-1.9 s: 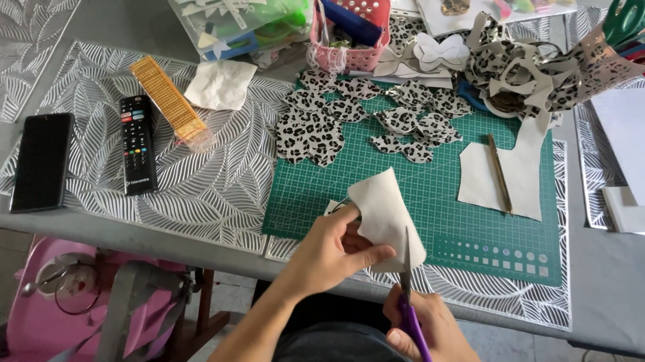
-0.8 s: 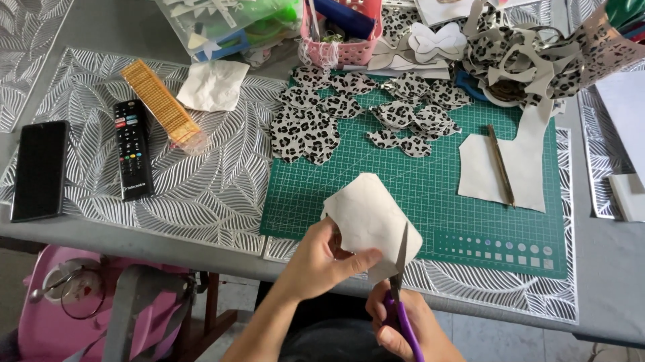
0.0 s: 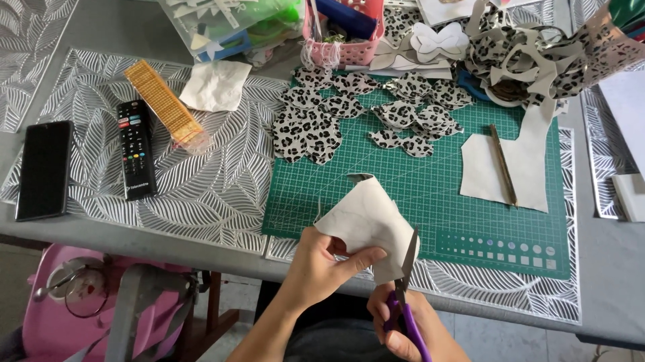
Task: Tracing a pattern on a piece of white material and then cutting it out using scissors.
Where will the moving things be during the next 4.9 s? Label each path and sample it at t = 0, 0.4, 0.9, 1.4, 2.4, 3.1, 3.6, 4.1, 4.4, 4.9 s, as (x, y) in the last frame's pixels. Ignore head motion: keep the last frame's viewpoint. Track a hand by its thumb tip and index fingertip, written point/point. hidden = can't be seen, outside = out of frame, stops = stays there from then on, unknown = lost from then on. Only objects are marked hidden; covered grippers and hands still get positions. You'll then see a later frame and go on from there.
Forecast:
white material piece with traced pattern: (371, 225) (367, 225) (368, 227) (376, 231) (384, 243) (387, 238) (385, 242) (385, 244) (383, 232) (390, 232)
left hand: (384, 256)/(357, 261) (383, 256)/(353, 263) (380, 257)/(341, 268) (382, 263)/(337, 269) (389, 276)/(321, 274) (384, 268)/(381, 223) (388, 267)/(396, 192) (383, 272)/(401, 195) (382, 260)/(378, 210) (389, 258)/(393, 211)
right hand: (385, 337)/(385, 323) (387, 334)/(389, 324) (383, 337)/(394, 334) (390, 343)/(398, 331) (401, 353)/(413, 341) (394, 348)/(412, 341) (400, 352)/(401, 339) (401, 349)/(418, 338) (406, 350)/(415, 337) (412, 343)/(410, 332)

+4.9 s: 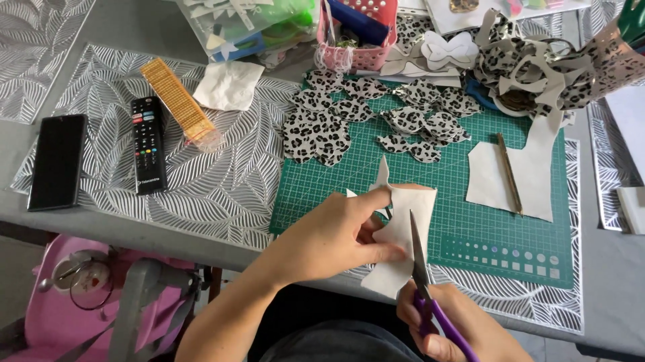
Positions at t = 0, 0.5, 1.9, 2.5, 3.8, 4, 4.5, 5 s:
purple-handled scissors: (423, 289) (423, 289) (428, 291) (424, 321) (428, 284) (429, 278) (424, 295) (427, 286)
white material piece with traced pattern: (403, 233) (404, 236) (411, 238) (403, 239) (421, 239) (429, 239) stops
left hand: (402, 259)/(406, 214) (404, 265)/(431, 194) (402, 261)/(418, 223) (404, 261)/(407, 190) (407, 244)/(405, 243) (409, 247)/(413, 237) (414, 256)/(405, 255) (409, 252)/(394, 257)
right hand: (426, 342)/(420, 333) (429, 342)/(430, 334) (422, 344)/(444, 335) (399, 334)/(398, 331) (406, 335)/(402, 328) (410, 329)/(401, 322) (413, 331)/(399, 320) (410, 331)/(404, 327)

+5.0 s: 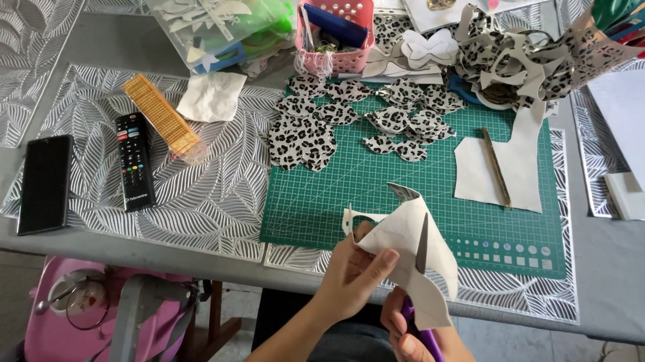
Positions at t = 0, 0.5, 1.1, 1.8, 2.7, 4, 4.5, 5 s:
purple-handled scissors: (414, 287) (421, 284) (424, 283) (424, 289) (417, 307) (415, 291) (416, 292) (420, 298)
white material piece with traced pattern: (413, 243) (421, 248) (416, 252) (410, 260) (397, 248) (401, 255) (398, 261) (401, 269)
left hand: (393, 254)/(379, 259) (408, 255)/(409, 265) (401, 254)/(397, 272) (402, 262)/(388, 282) (388, 243)/(396, 246) (398, 250)/(396, 256) (395, 256)/(400, 256) (397, 263)/(402, 262)
right hand: (398, 334)/(395, 329) (406, 332)/(395, 321) (406, 338)/(398, 327) (406, 341)/(387, 316) (407, 361)/(406, 347) (402, 342)/(397, 324) (401, 348)/(408, 335) (413, 359)/(417, 340)

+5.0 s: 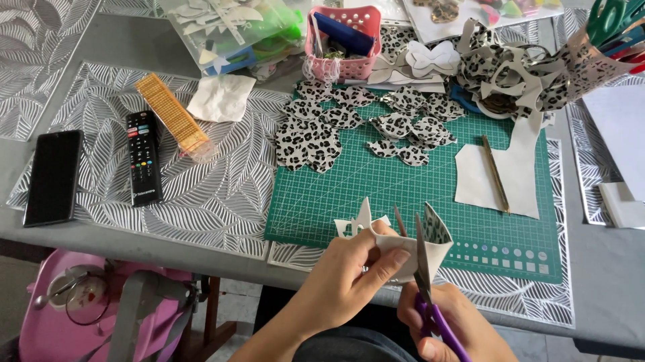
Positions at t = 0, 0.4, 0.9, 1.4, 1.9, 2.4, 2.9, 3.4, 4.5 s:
purple-handled scissors: (424, 292) (426, 287) (429, 287) (428, 286) (422, 289) (416, 278) (467, 213) (470, 215) (491, 241)
white material piece with traced pattern: (413, 253) (413, 254) (414, 254) (415, 254) (419, 263) (415, 257) (381, 219) (381, 219) (395, 228)
white material offcut strip: hidden hidden hidden hidden hidden hidden (380, 232) (373, 272) hidden
left hand: (402, 258)/(407, 258) (404, 260)/(407, 261) (404, 260)/(410, 257) (404, 256)/(402, 264) (413, 262)/(421, 266) (407, 254)/(409, 264) (388, 240)/(387, 226) (383, 235)/(399, 243) (395, 242)/(412, 229)
right hand: (419, 347)/(420, 334) (419, 343)/(423, 330) (417, 343)/(429, 336) (413, 343)/(431, 338) (397, 334)/(404, 329) (387, 313)/(396, 324) (410, 242)/(434, 247) (412, 250)/(440, 251) (425, 254)/(452, 263)

